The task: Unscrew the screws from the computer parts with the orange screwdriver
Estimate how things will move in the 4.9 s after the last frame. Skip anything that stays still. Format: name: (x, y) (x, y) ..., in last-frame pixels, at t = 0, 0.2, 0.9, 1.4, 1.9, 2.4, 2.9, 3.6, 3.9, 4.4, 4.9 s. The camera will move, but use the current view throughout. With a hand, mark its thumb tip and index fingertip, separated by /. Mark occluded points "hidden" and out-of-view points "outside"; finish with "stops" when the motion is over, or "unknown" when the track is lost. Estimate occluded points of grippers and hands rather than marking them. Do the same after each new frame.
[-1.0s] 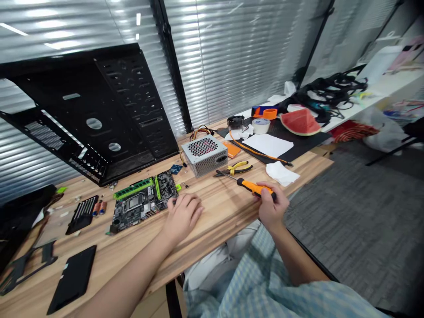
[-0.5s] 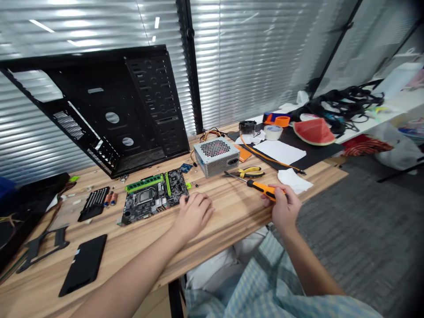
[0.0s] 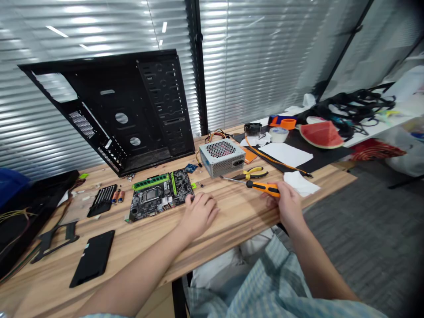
orange and black screwdriver: (256, 185) (260, 186) (262, 184) (254, 182) (250, 176) (248, 174) (249, 173) (249, 173) (250, 174) (249, 176) (247, 177)
left hand: (217, 208)/(216, 206) (217, 208)/(216, 206) (217, 208)/(216, 206) (217, 208)/(217, 206) (217, 209)/(216, 207) (217, 208)/(216, 207) (217, 188)/(217, 186) (218, 178)/(219, 178) (217, 180)/(218, 180) (214, 182)/(220, 179) (217, 183)/(220, 181)
right hand: (276, 181)/(270, 184) (281, 180)/(275, 183) (279, 178)/(273, 182) (269, 175)/(264, 179) (261, 167)/(255, 173) (259, 164)/(256, 170) (259, 162)/(257, 168) (260, 162)/(256, 167) (262, 163)/(256, 167) (259, 165)/(255, 171) (256, 165)/(252, 174)

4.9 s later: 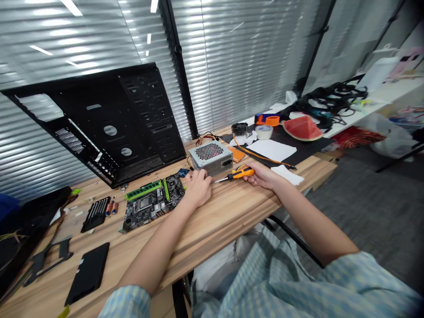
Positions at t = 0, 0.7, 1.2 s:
orange and black screwdriver: (237, 176) (245, 181) (256, 188)
left hand: (208, 185)/(211, 183) (217, 182)/(224, 176) (226, 178)/(234, 172)
right hand: (244, 164)/(241, 173) (254, 168)/(252, 177) (269, 179)/(262, 184)

